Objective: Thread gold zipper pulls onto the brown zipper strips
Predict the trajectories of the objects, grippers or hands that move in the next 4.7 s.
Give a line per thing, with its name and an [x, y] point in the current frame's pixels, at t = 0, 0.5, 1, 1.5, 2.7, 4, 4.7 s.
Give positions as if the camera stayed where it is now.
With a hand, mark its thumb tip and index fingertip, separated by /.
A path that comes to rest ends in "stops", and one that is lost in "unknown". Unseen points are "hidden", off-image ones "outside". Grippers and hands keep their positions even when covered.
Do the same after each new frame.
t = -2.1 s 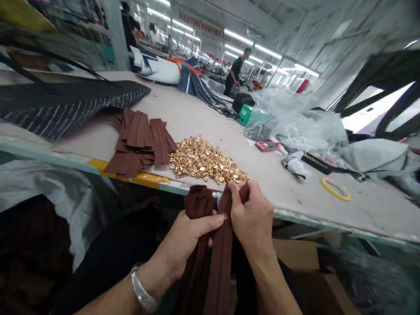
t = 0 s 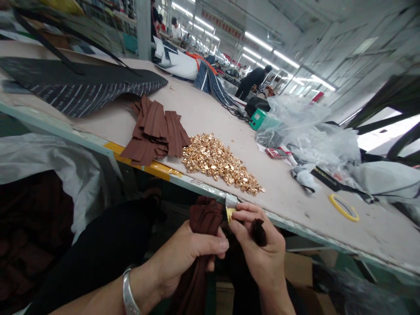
large bundle of brown zipper strips: [203, 229] [211, 237] [213, 241] [207, 230] [203, 235] [210, 217] [209, 215]
small bundle of brown zipper strips: [258, 232] [257, 246] [257, 255] [256, 251] [259, 232] [254, 223] [255, 223]
left hand: [228, 246]/[224, 246] [234, 269]/[232, 264] [234, 281]/[237, 270] [232, 241]/[222, 243] [227, 227]/[219, 229] [235, 225]/[234, 218] [237, 220]/[231, 221]
right hand: [236, 226]/[235, 221] [230, 239]/[236, 256] [227, 251]/[234, 260] [230, 242]/[227, 248] [239, 228]/[243, 238] [235, 220]/[236, 231] [235, 218]/[237, 230]

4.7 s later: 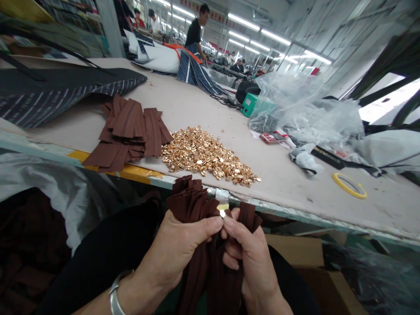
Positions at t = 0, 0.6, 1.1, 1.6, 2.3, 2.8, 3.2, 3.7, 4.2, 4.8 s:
large bundle of brown zipper strips: [193, 217] [190, 218] [189, 219] [191, 221] [194, 220] [195, 229] [194, 224] [187, 224] stops
small bundle of brown zipper strips: [248, 218] [247, 222] [248, 219] [246, 213] [250, 208] [243, 180] [240, 208] [230, 180] [230, 179] [229, 175]
left hand: [226, 218]/[220, 220] [224, 222]/[219, 226] [224, 224]/[221, 221] [223, 217]/[219, 219] [219, 212]/[211, 227] [222, 208]/[216, 210] [225, 234]/[219, 233] [216, 228]/[204, 234] [212, 232]/[203, 233] [212, 231]/[203, 232]
right hand: [224, 216]/[230, 228] [224, 221]/[226, 233] [226, 219]/[232, 229] [225, 214]/[231, 224] [225, 204]/[231, 218] [228, 175]/[233, 182] [224, 210]/[225, 227] [215, 176]/[225, 189] [223, 179]/[228, 186] [224, 176]/[227, 182]

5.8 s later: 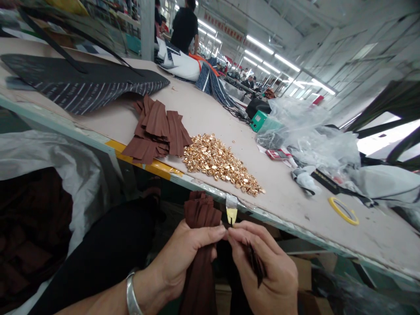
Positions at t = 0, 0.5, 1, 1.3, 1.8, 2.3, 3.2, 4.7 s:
large bundle of brown zipper strips: [201, 241] [198, 237] [207, 236] [201, 228] [205, 239] [204, 234] [209, 228] [210, 242]
small bundle of brown zipper strips: [255, 261] [256, 227] [261, 244] [260, 248] [263, 258] [261, 232] [254, 222] [249, 187]
gold zipper pull: [226, 231] [230, 217] [232, 218] [232, 218] [232, 218] [232, 218] [232, 218] [234, 212]
left hand: [227, 228]/[220, 231] [224, 232]/[217, 232] [235, 264]/[232, 246] [229, 234]/[222, 230] [233, 232]/[227, 235] [231, 222]/[222, 231] [236, 223]/[232, 229] [234, 211]/[230, 212]
right hand: [237, 242]/[227, 236] [231, 223]/[231, 218] [228, 239]/[230, 249] [233, 241]/[230, 246] [236, 244]/[233, 249] [244, 227]/[244, 240] [236, 221]/[238, 234] [241, 178]/[243, 187]

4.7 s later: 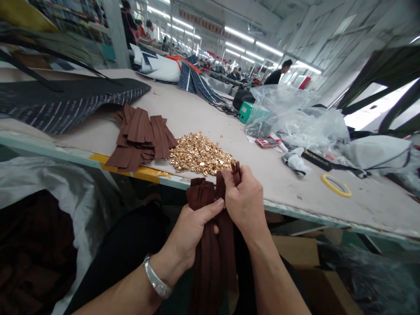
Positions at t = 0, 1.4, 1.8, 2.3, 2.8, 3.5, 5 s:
large bundle of brown zipper strips: [204, 234] [197, 237] [201, 238] [202, 235] [205, 232] [199, 230] [201, 225]
small bundle of brown zipper strips: [235, 177] [247, 232] [246, 237] [238, 223] [251, 232] [250, 244] [244, 212]
gold zipper pull: hidden [221, 223] [222, 218] [220, 212] [224, 210] stops
left hand: [224, 202]/[221, 204] [220, 219]/[218, 224] [225, 222]/[220, 226] [223, 216]/[220, 216] [233, 250]/[230, 240] [226, 228]/[218, 236] [227, 216]/[223, 220]
right hand: [227, 170]/[229, 178] [221, 228]/[224, 227] [227, 225]/[219, 218] [225, 214]/[216, 202] [218, 234]/[222, 233] [227, 239]/[224, 243] [227, 215]/[229, 226]

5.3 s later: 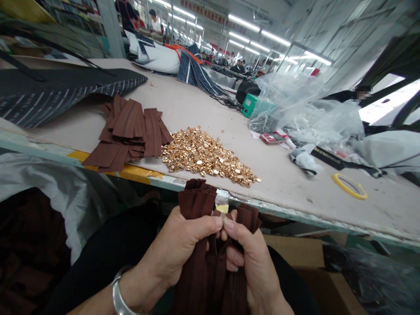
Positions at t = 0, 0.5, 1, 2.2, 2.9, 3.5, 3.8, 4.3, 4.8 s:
large bundle of brown zipper strips: [196, 234] [193, 240] [199, 241] [192, 229] [190, 248] [196, 248] [196, 239] [189, 239] [190, 254]
small bundle of brown zipper strips: [248, 219] [249, 213] [249, 184] [238, 178] [251, 268] [253, 229] [259, 242] [259, 247] [265, 267]
gold zipper pull: hidden hidden hidden hidden [218, 231] [220, 218] stops
left hand: [227, 221]/[224, 227] [224, 214]/[218, 222] [226, 211]/[223, 210] [221, 236]/[216, 241] [219, 233]/[215, 232] [219, 224]/[216, 223] [234, 254]/[230, 242] [220, 241]/[214, 238] [221, 238]/[215, 244]
right hand: [225, 218]/[230, 229] [225, 210]/[227, 222] [229, 179]/[230, 181] [233, 179]/[236, 182] [227, 250]/[215, 247] [225, 224]/[224, 222] [216, 243]/[219, 233] [223, 243]/[220, 245] [230, 249]/[230, 251]

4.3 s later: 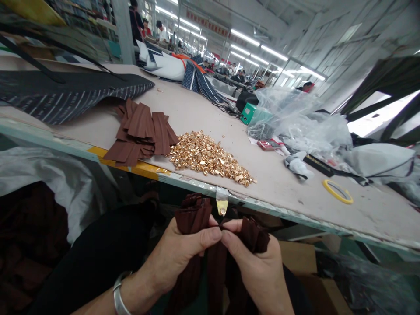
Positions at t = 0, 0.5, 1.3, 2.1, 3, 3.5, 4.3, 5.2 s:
large bundle of brown zipper strips: [194, 227] [195, 240] [195, 224] [199, 217] [200, 224] [197, 220] stops
small bundle of brown zipper strips: [254, 235] [258, 250] [247, 220] [246, 212] [238, 194] [261, 188] [251, 191] [250, 196]
gold zipper pull: [222, 211] [222, 211] [222, 211] [222, 211] [217, 188] hidden hidden hidden
left hand: [221, 229]/[215, 228] [222, 227]/[216, 233] [222, 219]/[215, 227] [225, 211]/[221, 225] [227, 211]/[224, 212] [224, 225]/[218, 230] [219, 227]/[215, 232] [217, 228]/[213, 231]
right hand: [223, 232]/[221, 234] [229, 237]/[229, 237] [228, 218]/[231, 230] [227, 209]/[228, 223] [221, 189]/[220, 194] [243, 181]/[245, 188] [240, 188]/[244, 197] [240, 193]/[245, 201]

